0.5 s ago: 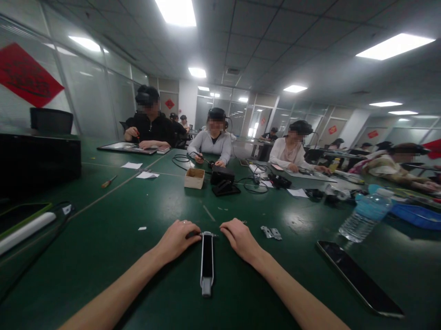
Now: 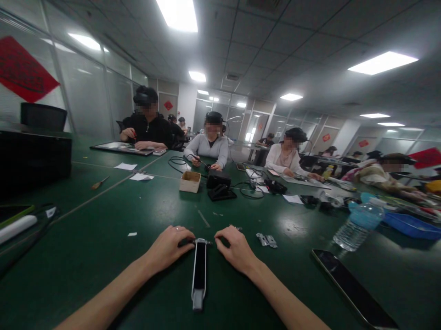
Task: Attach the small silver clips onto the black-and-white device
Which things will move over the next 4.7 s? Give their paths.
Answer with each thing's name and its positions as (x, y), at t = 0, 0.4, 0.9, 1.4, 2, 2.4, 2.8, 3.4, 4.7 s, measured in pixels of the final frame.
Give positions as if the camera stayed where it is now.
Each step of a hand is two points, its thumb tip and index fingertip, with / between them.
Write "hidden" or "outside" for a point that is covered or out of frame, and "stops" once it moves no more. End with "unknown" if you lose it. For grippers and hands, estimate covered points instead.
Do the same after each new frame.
right hand: (218, 241)/(214, 241) (216, 244)/(210, 242) (212, 247)/(210, 244) (213, 244)/(212, 240) (242, 227)/(241, 229) (243, 231)/(243, 234) (225, 240)/(219, 236) (218, 248)/(210, 242) (214, 241)/(211, 242)

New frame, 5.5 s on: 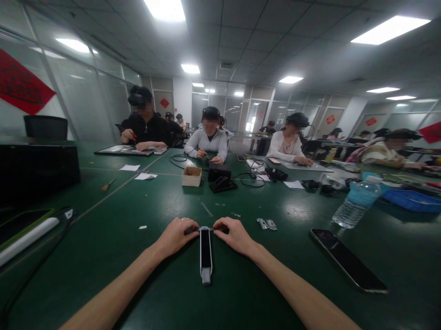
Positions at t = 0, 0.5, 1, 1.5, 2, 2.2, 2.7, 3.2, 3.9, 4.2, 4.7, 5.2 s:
right hand: (216, 233)/(213, 230) (215, 232)/(212, 228) (214, 233)/(210, 229) (215, 232)/(211, 225) (236, 214)/(235, 214) (236, 214)/(236, 216) (239, 216)/(238, 217) (207, 230)/(205, 233) (206, 231)/(205, 232) (206, 230)/(209, 227) (211, 225)/(213, 224) (217, 228)/(215, 231)

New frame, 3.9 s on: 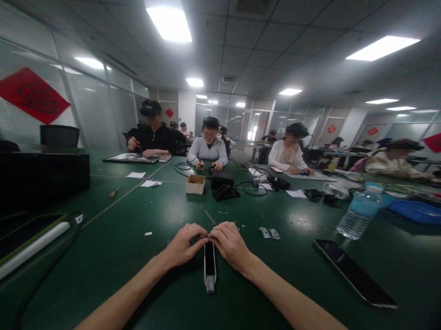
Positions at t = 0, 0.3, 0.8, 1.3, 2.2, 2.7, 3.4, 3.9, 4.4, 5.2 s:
left hand: (206, 239)/(208, 241) (208, 240)/(207, 242) (201, 236)/(204, 233) (199, 238)/(201, 239) stops
right hand: (211, 238)/(210, 239) (210, 237)/(213, 235) (215, 232)/(217, 231) (221, 236)/(218, 239) (219, 237)/(217, 240) stops

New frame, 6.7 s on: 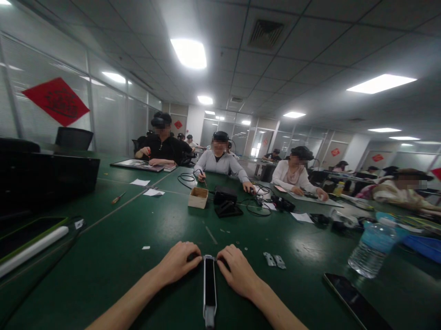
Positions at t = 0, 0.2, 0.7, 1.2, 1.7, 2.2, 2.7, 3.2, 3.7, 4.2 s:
small silver metal clip: (269, 259) (269, 259) (269, 259) (269, 259) (260, 252) (251, 245) (242, 238) (206, 259) (192, 249) (193, 260)
left hand: (201, 258)/(201, 261) (200, 261)/(200, 260) (201, 262)/(201, 260) (203, 261)/(202, 259) (203, 256)/(201, 258) (201, 259)/(201, 260) (202, 258)/(202, 258) (206, 253)/(209, 249) (197, 244)/(196, 242) (194, 254)/(197, 255)
right hand: (220, 262)/(217, 263) (219, 262)/(217, 262) (220, 262)/(217, 262) (219, 261)/(217, 260) (255, 243)/(252, 244) (265, 253)/(269, 259) (244, 242)/(245, 244) (215, 264)/(209, 265) (222, 252)/(218, 248) (221, 261)/(218, 262)

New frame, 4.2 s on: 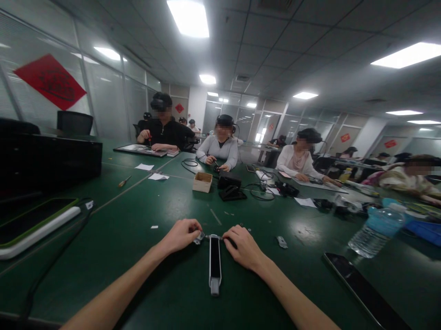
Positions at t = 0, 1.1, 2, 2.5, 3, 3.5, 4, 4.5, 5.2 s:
small silver metal clip: (282, 242) (282, 242) (282, 242) (254, 240) (225, 238) (226, 239) (226, 236) (225, 244) (226, 246)
left hand: (200, 233)/(202, 234) (206, 241)/(207, 237) (208, 240)/(206, 241) (206, 239)/(204, 241) stops
right hand: (225, 239)/(222, 240) (225, 243)/(223, 244) (237, 231)/(237, 229) (279, 237)/(279, 238) (224, 238)/(226, 244) (226, 241)/(225, 244) (228, 239)/(228, 242) (225, 242)/(223, 244) (226, 240)/(224, 240)

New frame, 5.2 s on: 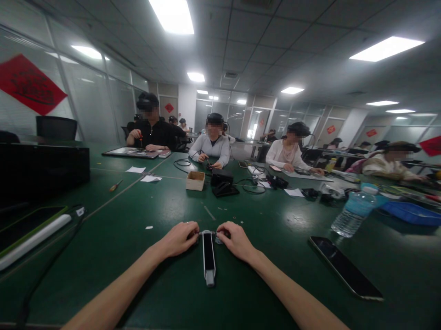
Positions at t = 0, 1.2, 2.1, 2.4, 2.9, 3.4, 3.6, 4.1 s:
right hand: (219, 234)/(217, 234) (240, 220)/(238, 218) (226, 227)/(227, 230) (220, 232)/(221, 237) (218, 231)/(220, 236) (220, 235)/(220, 237) stops

